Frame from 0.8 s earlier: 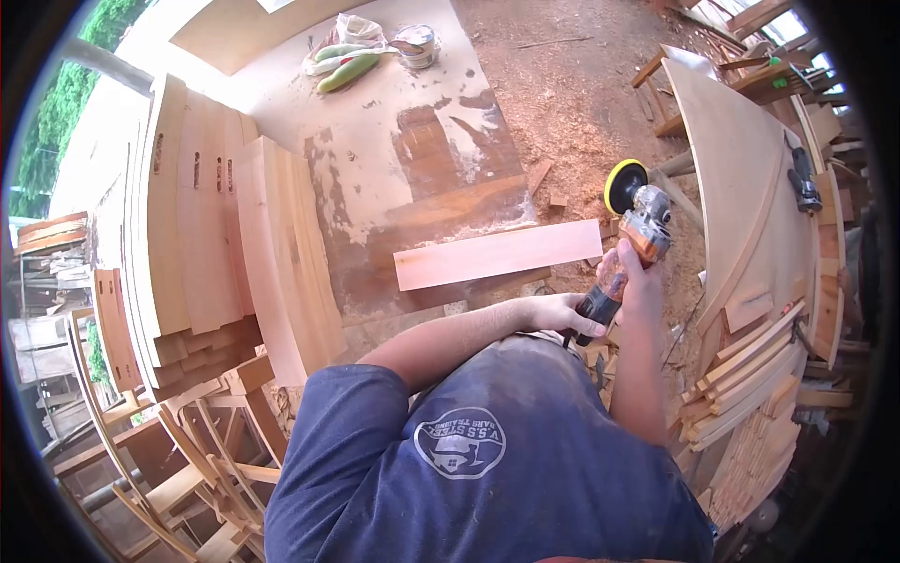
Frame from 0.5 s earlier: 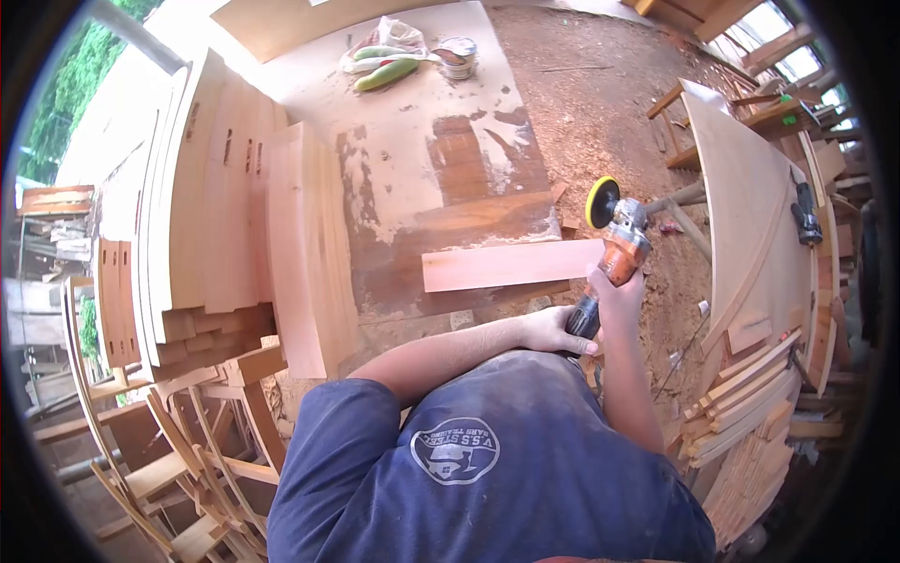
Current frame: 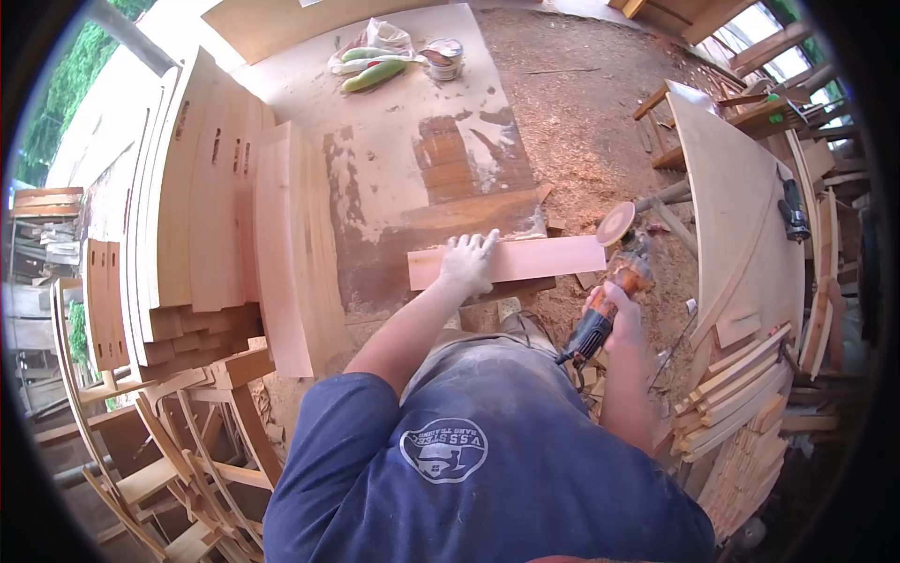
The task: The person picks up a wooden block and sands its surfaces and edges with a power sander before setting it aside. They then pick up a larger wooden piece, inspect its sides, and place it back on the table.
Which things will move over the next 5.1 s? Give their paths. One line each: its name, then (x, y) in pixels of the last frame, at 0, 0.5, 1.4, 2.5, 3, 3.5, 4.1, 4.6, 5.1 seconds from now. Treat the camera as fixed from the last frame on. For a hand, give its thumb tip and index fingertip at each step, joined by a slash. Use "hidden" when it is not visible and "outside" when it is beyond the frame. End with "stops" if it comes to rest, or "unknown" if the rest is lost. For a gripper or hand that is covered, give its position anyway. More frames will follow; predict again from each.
orange and black power sander: (612, 287) (628, 220) (499, 219) (483, 219) stops
pale wooden block with two slots: (506, 260) (491, 290) (442, 446) (246, 458) (181, 418) (158, 431) (145, 349) (130, 316) (64, 334)
left hand: (484, 287)/(495, 236) (480, 334)/(458, 294) (477, 464)/(446, 474) (294, 517)/(295, 492) (217, 439)/(204, 438) (113, 447)/(105, 429) (160, 380)/(145, 356) (146, 338)/(136, 323) (75, 350)/(66, 332)
right hand: (607, 285)/(601, 286) (634, 209)/(601, 210) (501, 244)/(515, 217) (238, 472)/(239, 452) (180, 434)/(184, 408) (170, 431)/(158, 427) (194, 394)/(190, 378) (229, 410)/(236, 398) (217, 401)/(221, 390)

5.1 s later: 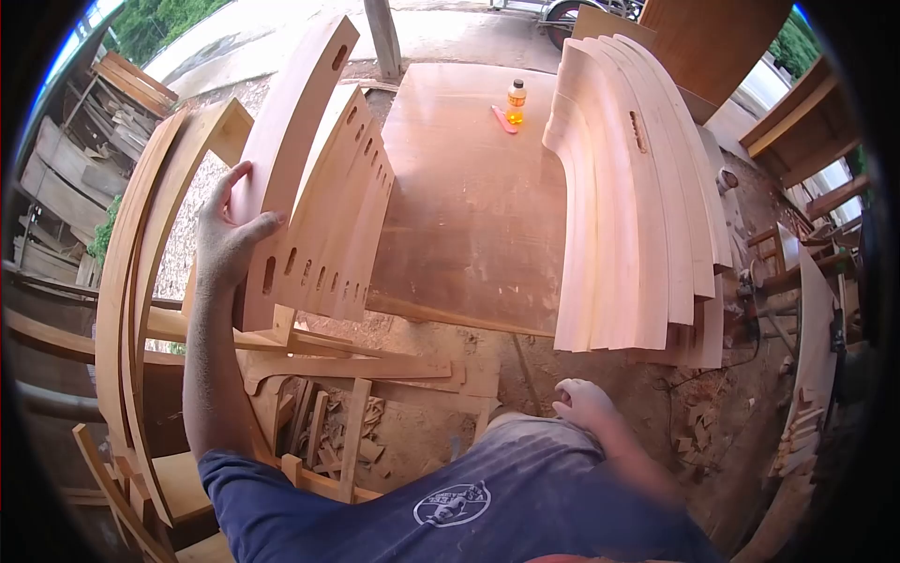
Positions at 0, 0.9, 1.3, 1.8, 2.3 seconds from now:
pale wooden block with two slots: (285, 162) (296, 168) (306, 170) (307, 169) (402, 166)
left hand: (276, 220)/(253, 168) (277, 218)/(269, 157) (280, 220)/(271, 162) (261, 209)/(254, 157) (620, 393)/(600, 379)
right hand: (557, 406)/(559, 393) (563, 408)/(566, 394) (582, 411)/(587, 399) (604, 413)/(606, 406) (656, 410)/(656, 415)

